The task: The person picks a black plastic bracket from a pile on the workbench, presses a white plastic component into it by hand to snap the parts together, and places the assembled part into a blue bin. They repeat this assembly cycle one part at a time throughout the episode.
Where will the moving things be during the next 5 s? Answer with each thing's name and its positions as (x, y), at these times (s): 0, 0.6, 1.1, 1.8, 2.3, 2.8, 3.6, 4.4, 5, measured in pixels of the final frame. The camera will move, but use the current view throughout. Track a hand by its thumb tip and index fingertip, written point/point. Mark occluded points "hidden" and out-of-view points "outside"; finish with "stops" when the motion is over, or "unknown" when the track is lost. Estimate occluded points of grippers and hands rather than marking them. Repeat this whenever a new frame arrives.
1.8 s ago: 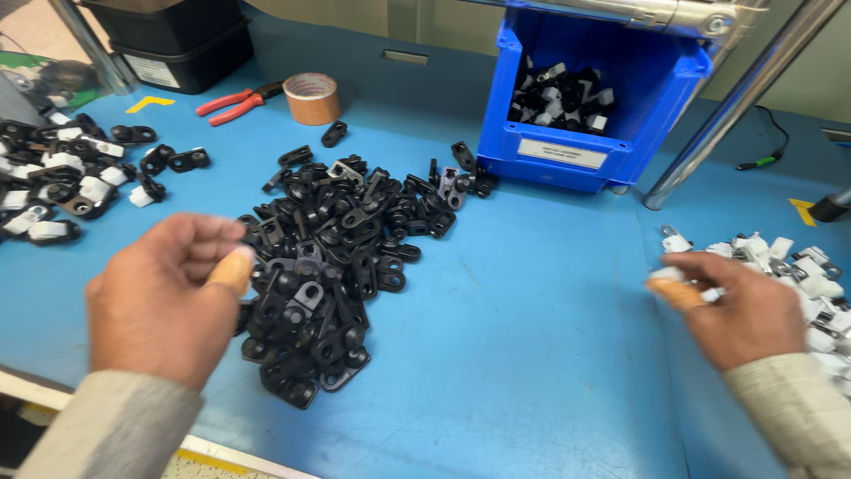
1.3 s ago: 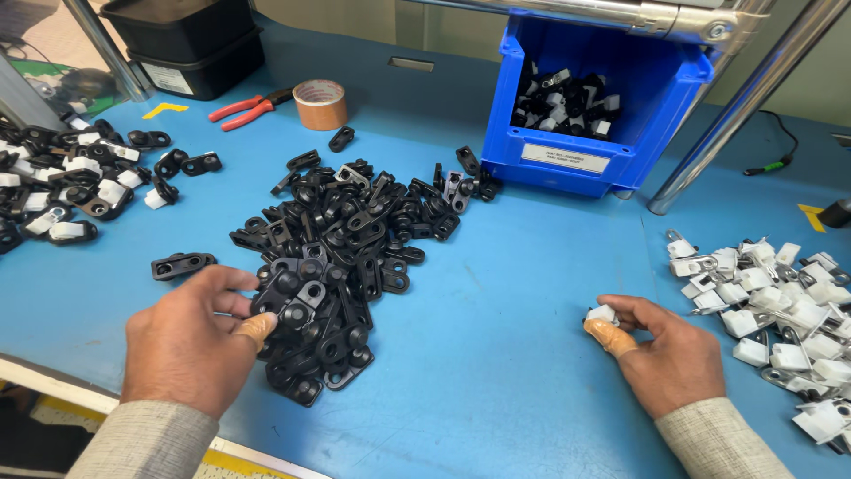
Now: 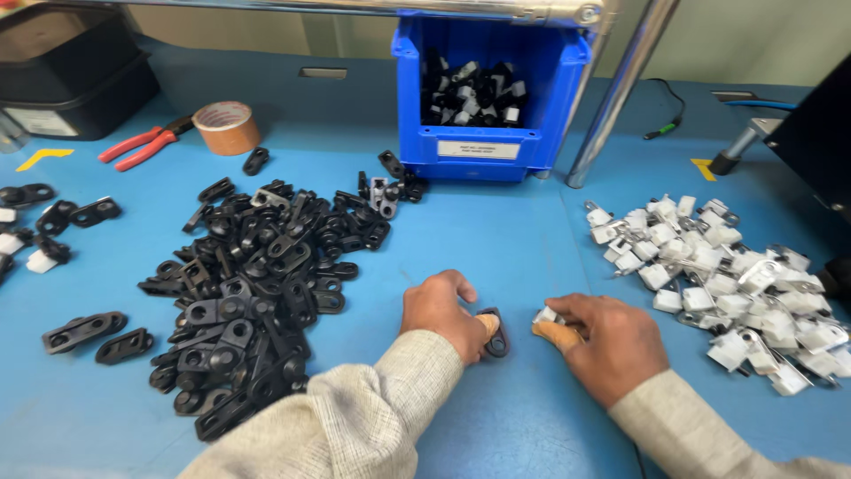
black plastic bracket: (493, 334) (510, 354) (498, 343) (510, 349) (501, 327) (493, 327) (495, 330) (479, 323) (491, 310)
white plastic component with metal tab: (547, 317) (519, 325) (509, 335) (514, 323) (514, 308) (505, 319) (497, 336) (480, 330) (494, 315)
left hand: (492, 323)/(473, 311) (490, 342)/(479, 356) (491, 319)/(493, 331) (505, 340)/(496, 355) (497, 325)/(482, 326) (509, 351)/(488, 315) (503, 356)/(498, 326) (488, 342)/(474, 313) (480, 317)/(485, 323)
right hand: (542, 325)/(555, 300) (526, 347)/(531, 315) (522, 349)/(512, 317) (533, 331)/(515, 308) (514, 319)/(519, 287) (525, 329)/(515, 308) (536, 349)/(517, 334) (514, 352)/(500, 345) (525, 302)/(513, 311)

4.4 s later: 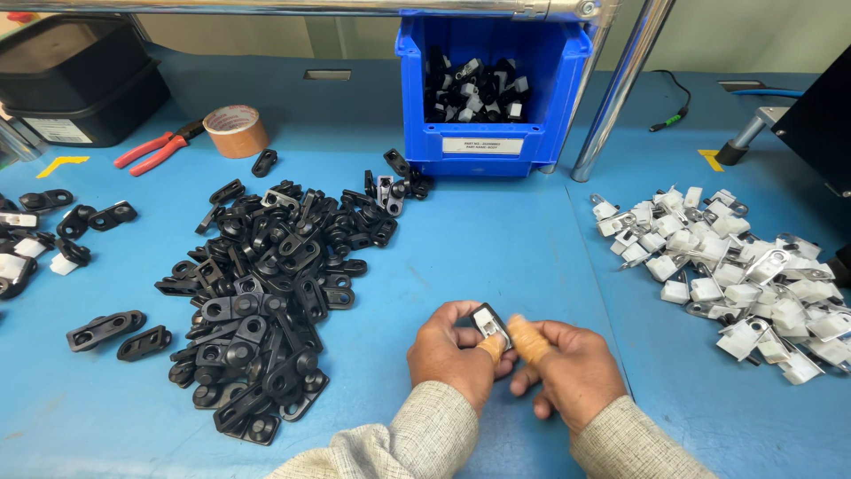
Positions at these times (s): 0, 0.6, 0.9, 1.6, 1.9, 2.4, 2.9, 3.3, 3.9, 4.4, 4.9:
black plastic bracket: (487, 318) (498, 305) (504, 297) (501, 316) (503, 339) (502, 342) (508, 332) (508, 329) (513, 315) (504, 309) (505, 312)
white plastic component with metal tab: (488, 325) (501, 309) (508, 297) (505, 316) (514, 341) (512, 343) (516, 332) (513, 332) (518, 315) (507, 308) (498, 311)
left hand: (496, 337)/(482, 309) (488, 312)/(493, 318) (500, 304)/(503, 318) (502, 326)/(498, 332) (523, 345)/(506, 346) (528, 349)/(508, 343) (521, 344)/(503, 344) (517, 342)/(502, 342) (521, 332)/(505, 333) (511, 318)/(499, 326) (499, 305)/(495, 323)
right hand: (522, 347)/(509, 340) (533, 297)/(520, 306) (522, 312)/(516, 318) (522, 301)/(517, 307) (520, 314)/(515, 316) (527, 324)/(521, 319) (534, 301)/(520, 319) (528, 300)/(523, 321) (549, 321)/(530, 310) (534, 331)/(519, 309) (538, 318)/(533, 305)

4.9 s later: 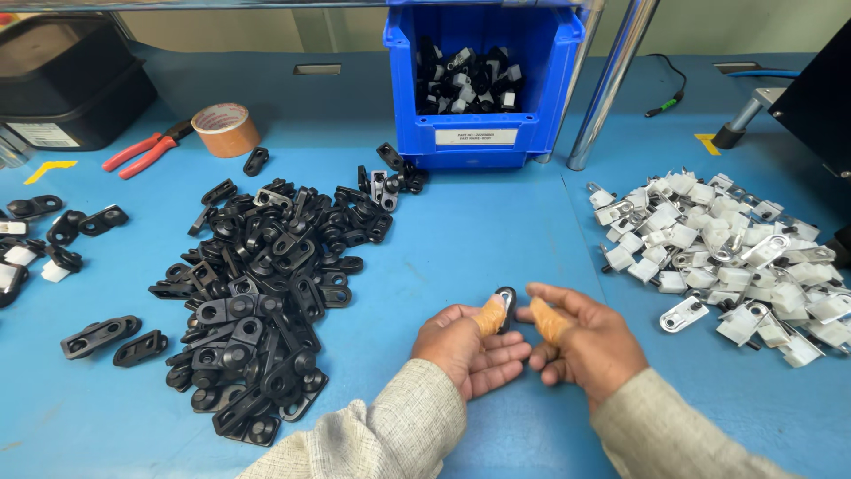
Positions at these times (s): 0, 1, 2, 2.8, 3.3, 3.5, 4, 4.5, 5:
black plastic bracket: (504, 303) (530, 313) (528, 303) (497, 225) hidden hidden hidden hidden hidden
white plastic component with metal tab: (497, 303) (529, 314) (531, 306) (508, 222) hidden hidden hidden hidden hidden
black plastic bracket: hidden hidden hidden hidden hidden hidden (308, 219) (433, 289) (466, 319)
white plastic component with metal tab: hidden hidden hidden hidden hidden hidden (638, 297) (607, 311) (603, 318)
left hand: (498, 297)/(495, 315) (527, 313)/(516, 323) (524, 307)/(518, 307) (485, 356)/(470, 326) (360, 305)/(354, 286) (233, 254)/(226, 232) (319, 247)/(309, 210) (430, 291)/(433, 266) (460, 315)/(459, 303)
right hand: (537, 308)/(532, 296) (560, 333)/(545, 297) (551, 309)/(556, 289) (530, 216)/(520, 195) (678, 328)/(671, 294) (704, 344)/(695, 299) (669, 303)/(646, 278) (675, 329)/(640, 285) (585, 332)/(605, 295)

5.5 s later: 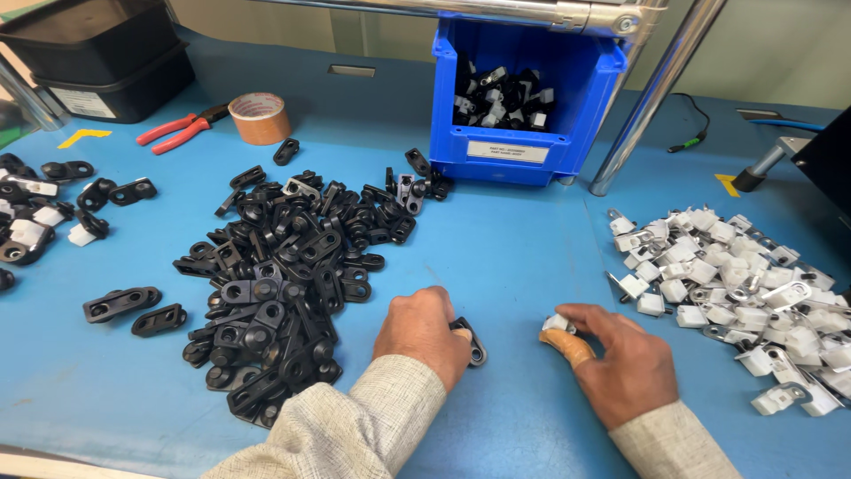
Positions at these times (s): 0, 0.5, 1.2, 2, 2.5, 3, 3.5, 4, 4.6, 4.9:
black plastic bracket: (469, 343) (510, 352) (488, 344) (488, 330) (499, 343) (492, 341) (489, 337) stops
white plastic component with metal tab: (556, 323) (522, 322) (500, 333) (498, 322) (498, 321) (495, 320) (496, 322) (504, 319) (487, 342) (487, 338)
left hand: (460, 338)/(444, 327) (490, 341)/(480, 339) (474, 338)/(479, 347) (506, 345)/(474, 362) (479, 335)/(483, 345) (494, 340)/(469, 332) (501, 340)/(485, 315) (501, 357)/(492, 319) (503, 365)/(490, 329) (500, 361)/(487, 324)
right hand: (563, 344)/(567, 310) (520, 341)/(527, 312) (519, 355)/(511, 322) (503, 335)/(494, 305) (504, 329)/(494, 310) (500, 330)/(492, 299) (507, 333)/(494, 306) (506, 331)/(508, 316) (503, 333)/(505, 345) (513, 335)/(500, 338)

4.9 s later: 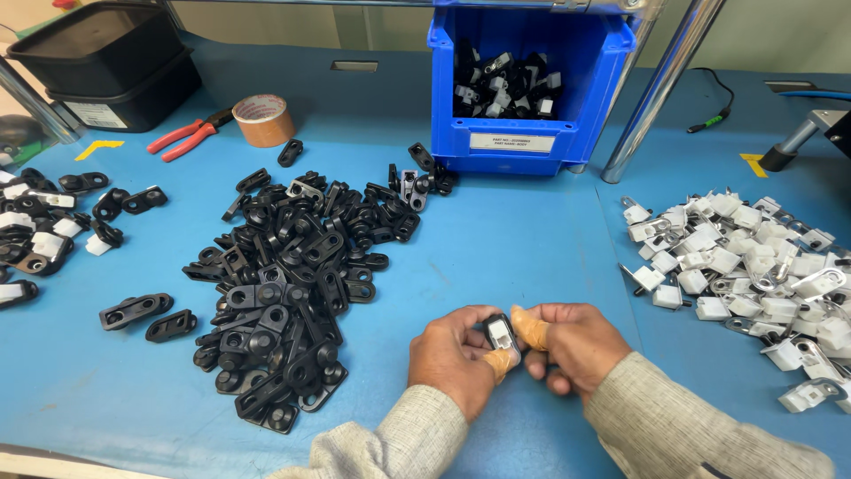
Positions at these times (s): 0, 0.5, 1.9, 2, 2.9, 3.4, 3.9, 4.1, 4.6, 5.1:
black plastic bracket: (497, 327) (500, 332) (496, 328) (496, 328) (497, 328) (507, 331) (505, 312) (503, 318) (503, 300) (498, 299)
white plastic component with metal tab: (500, 333) (503, 338) (493, 326) (494, 328) (498, 334) (511, 337) (506, 313) (509, 324) (505, 303) (499, 301)
left hand: (513, 356)/(499, 318) (517, 361)/(500, 326) (511, 339)/(491, 322) (511, 340)/(493, 320) (504, 348)/(499, 319) (513, 349)/(503, 329) (506, 328)/(501, 321) (513, 328)/(508, 323) (510, 315)/(513, 318) (504, 310)/(504, 314)
right hand: (527, 329)/(514, 331) (532, 336)/(518, 334) (530, 333)/(522, 342) (525, 338)/(518, 340) (524, 320)/(517, 313) (524, 314)/(522, 323) (537, 290)/(525, 312) (518, 307)/(514, 308) (519, 301)/(519, 312) (525, 339)/(515, 305)

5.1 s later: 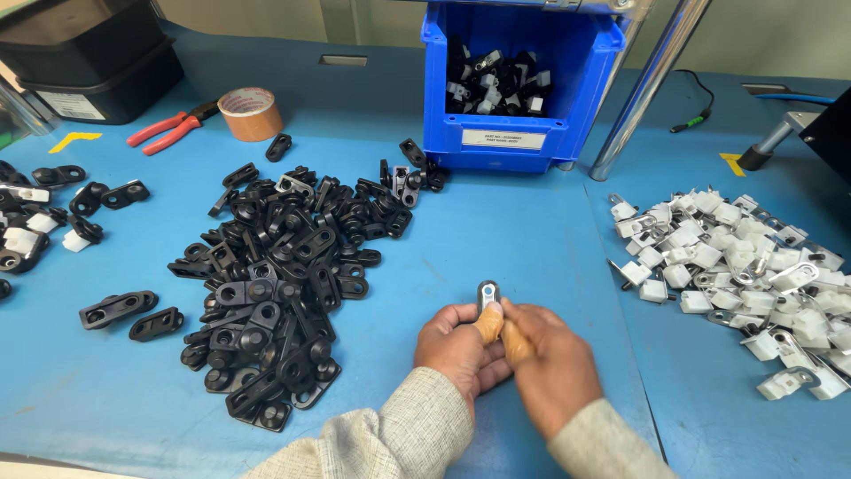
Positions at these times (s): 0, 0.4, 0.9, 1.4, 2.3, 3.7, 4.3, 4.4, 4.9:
black plastic bracket: (488, 295) (493, 295) (491, 295) (506, 316) hidden hidden hidden hidden hidden
white plastic component with metal tab: (489, 297) (494, 297) (493, 297) (513, 314) hidden hidden hidden hidden hidden
black plastic bracket: hidden hidden hidden hidden hidden (448, 284) (475, 322) (475, 323) (525, 344)
white plastic component with metal tab: (634, 273) (634, 273) (634, 273) (634, 273) (649, 269) (549, 310) (542, 322) (542, 324) (532, 309)
left hand: (494, 306)/(494, 310) (488, 302)/(498, 312) (498, 305)/(497, 311) (519, 338)/(497, 307) (383, 322)/(377, 299) (434, 294)/(442, 280) (457, 323)/(446, 309) (460, 321)/(453, 308) (503, 324)/(508, 316)
right hand: (514, 335)/(505, 301) (523, 327)/(510, 314) (523, 369)/(509, 331) (538, 309)/(527, 297) (637, 294)/(641, 263) (553, 328)/(550, 304) (545, 345)/(543, 311) (534, 341)/(537, 311) (528, 325)/(535, 297)

